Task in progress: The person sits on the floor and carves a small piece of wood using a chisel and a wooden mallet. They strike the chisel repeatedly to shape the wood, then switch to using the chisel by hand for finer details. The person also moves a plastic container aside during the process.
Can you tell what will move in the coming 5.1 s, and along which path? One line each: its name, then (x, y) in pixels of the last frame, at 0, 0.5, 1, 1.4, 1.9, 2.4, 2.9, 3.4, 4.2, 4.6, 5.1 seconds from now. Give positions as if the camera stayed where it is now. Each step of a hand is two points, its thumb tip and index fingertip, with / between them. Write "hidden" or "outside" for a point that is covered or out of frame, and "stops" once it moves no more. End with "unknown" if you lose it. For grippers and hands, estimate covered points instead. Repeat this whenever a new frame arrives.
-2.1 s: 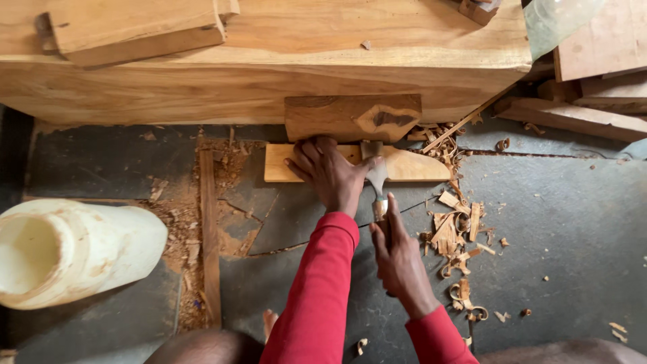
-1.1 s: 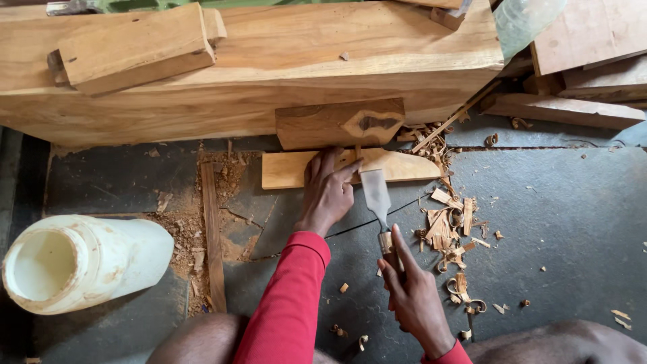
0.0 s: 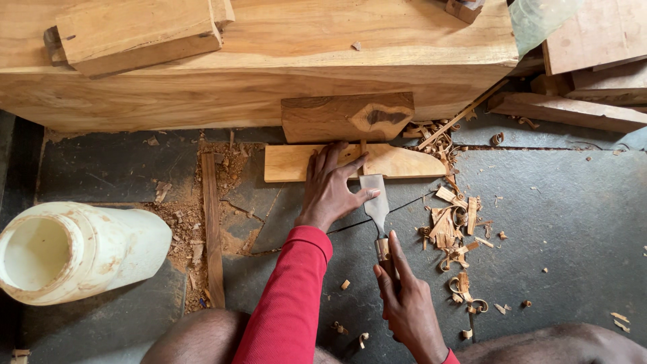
wide chisel with wooden handle: (381, 235) (380, 233) (377, 225) (377, 208) (374, 195) (388, 231) (380, 229) (379, 216) (363, 193) (418, 239) (389, 231)
left hand: (376, 197)/(365, 155) (377, 192)/(330, 141) (374, 182)/(332, 151) (368, 163)/(329, 143) (353, 150)/(323, 140) (352, 183)/(360, 150) (358, 181)/(360, 153) (378, 177)/(324, 139) (353, 144)/(320, 137) (375, 160)/(360, 148) (361, 155)/(354, 158)
right hand: (373, 268)/(394, 228) (377, 268)/(392, 228) (371, 256)/(389, 221) (374, 235)/(387, 200) (370, 224)/(388, 191) (380, 265)/(400, 227) (376, 260)/(391, 222) (372, 244)/(389, 211) (355, 219)/(372, 185) (407, 268)/(429, 229) (382, 263)/(399, 221)

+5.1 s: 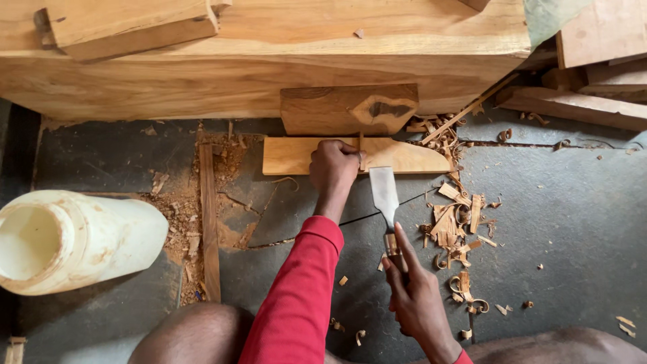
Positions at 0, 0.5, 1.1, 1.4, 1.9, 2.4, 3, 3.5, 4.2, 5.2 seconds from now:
wide chisel with wooden handle: (390, 230) (377, 227) (371, 209) (369, 193) (370, 199) (373, 210) (371, 217) (370, 197) (371, 199) (412, 232)
left hand: (363, 152)/(356, 154) (365, 156)/(347, 149) (371, 171)/(301, 132) (366, 142)/(293, 131) (371, 164)/(299, 129) (376, 189)/(310, 135) (373, 193)/(312, 140) (369, 170)/(315, 131) (371, 165)/(311, 123) (365, 147)/(348, 146)
right hand: (382, 263)/(401, 220) (372, 257)/(387, 219) (366, 239)/(377, 205) (364, 223)/(374, 191) (362, 227)/(375, 194) (365, 240)/(378, 201) (360, 242)/(374, 210) (362, 224)/(375, 198) (366, 229)/(377, 194) (397, 258)/(426, 229)

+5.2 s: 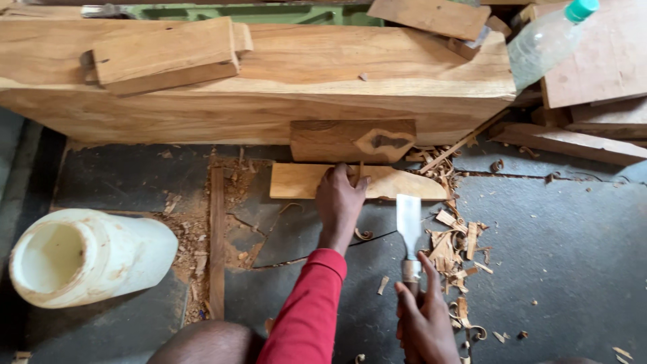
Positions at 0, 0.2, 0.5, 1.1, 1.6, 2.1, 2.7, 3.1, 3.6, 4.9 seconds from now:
wide chisel with wooden handle: (410, 259) (400, 260) (394, 257) (384, 254) (387, 252) (390, 252) (381, 253) (377, 253) (371, 240) (387, 256)
left hand: (367, 178)/(351, 177) (364, 182)/(356, 182) (365, 181)/(360, 184) (368, 183)/(359, 179) (360, 181)/(358, 178) (368, 181)/(363, 179) (367, 180)/(358, 183) (377, 197)/(344, 173) (376, 215)/(326, 164) (369, 190)/(338, 167)
right hand: (396, 283)/(423, 256) (387, 289)/(411, 264) (383, 287)/(407, 257) (373, 283)/(393, 247) (377, 281)/(396, 248) (380, 282)/(400, 246) (372, 282)/(390, 245) (368, 280)/(384, 244) (361, 265)/(377, 234) (379, 285)/(392, 249)

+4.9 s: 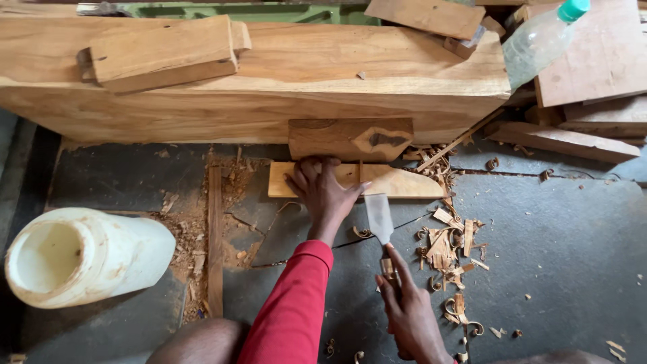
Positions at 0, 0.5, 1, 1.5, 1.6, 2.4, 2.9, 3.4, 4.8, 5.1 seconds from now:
wide chisel with wooden handle: (385, 250) (378, 246) (380, 248) (414, 241) (411, 241) (370, 234) (365, 210) (356, 210) (387, 245) (378, 241)
left hand: (367, 185)/(337, 162) (367, 185)/(335, 163) (352, 177)/(339, 161) (355, 179)/(357, 177) (358, 179)/(354, 180) (367, 193)/(327, 152) (368, 188)/(313, 155) (350, 169)/(311, 152) (363, 175)/(360, 176) (363, 176)/(347, 176)
right hand: (377, 278)/(390, 244) (368, 273)/(383, 238) (370, 275)/(384, 245) (405, 267)/(422, 240) (401, 268)/(418, 237) (365, 260)/(377, 230) (360, 235)/(370, 207) (348, 227)/(366, 203) (381, 276)/(393, 241) (372, 271)/(385, 236)

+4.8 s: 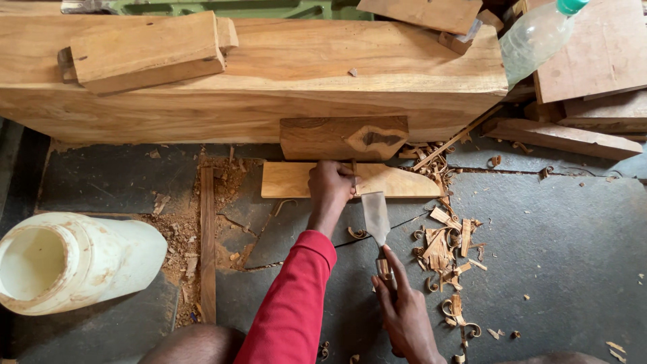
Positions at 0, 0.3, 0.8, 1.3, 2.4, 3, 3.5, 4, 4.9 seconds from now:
wide chisel with wooden handle: (381, 249) (372, 245) (370, 245) (361, 222) (371, 245) (368, 234) (365, 207) (410, 240) (406, 252)
left hand: (357, 177)/(354, 177) (357, 178)/(341, 178) (366, 206)/(329, 155) (361, 192)/(311, 156) (334, 196)/(357, 174) (368, 205)/(321, 160) (366, 169)/(323, 158) (346, 172)/(322, 162) (357, 169)/(353, 165)
right hand: (376, 281)/(388, 245) (366, 275)/(379, 239) (366, 273)/(379, 239) (356, 246)/(369, 215) (366, 276)/(377, 237) (363, 263)/(374, 231) (357, 227)/(371, 199) (405, 267)/(419, 235) (397, 276)/(411, 242)

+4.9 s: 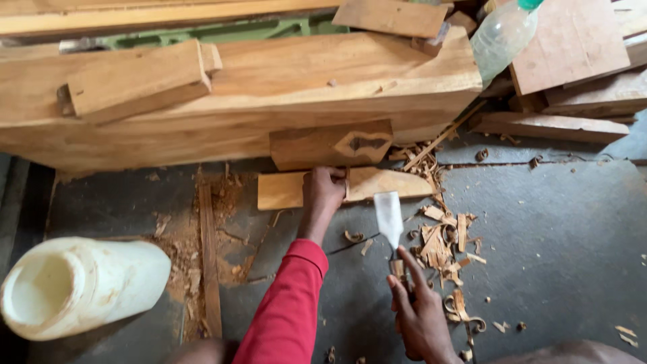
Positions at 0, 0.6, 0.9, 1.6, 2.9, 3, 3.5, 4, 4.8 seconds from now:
wide chisel with wooden handle: (395, 254) (361, 246) (356, 245) (352, 213) (426, 251) (427, 249) (502, 237) (485, 242) (446, 243)
small wooden peg: (347, 181) (344, 176) (343, 177) hidden (387, 182) (390, 183) hidden hidden hidden
left hand: (345, 177)/(341, 173) (351, 178)/(330, 177) (352, 185)/(328, 179) (350, 175)/(316, 172) (386, 181)/(391, 174) (387, 183)/(394, 177) (381, 181)/(360, 145) (36, 244)/(48, 234) (100, 281)/(107, 264)
right hand: (388, 277)/(401, 244) (359, 274)/(370, 238) (354, 269)/(366, 237) (350, 233)/(360, 205) (410, 275)/(434, 252) (411, 273)/(435, 252) (474, 255)/(498, 236) (461, 265)/(486, 241) (429, 268)/(444, 244)

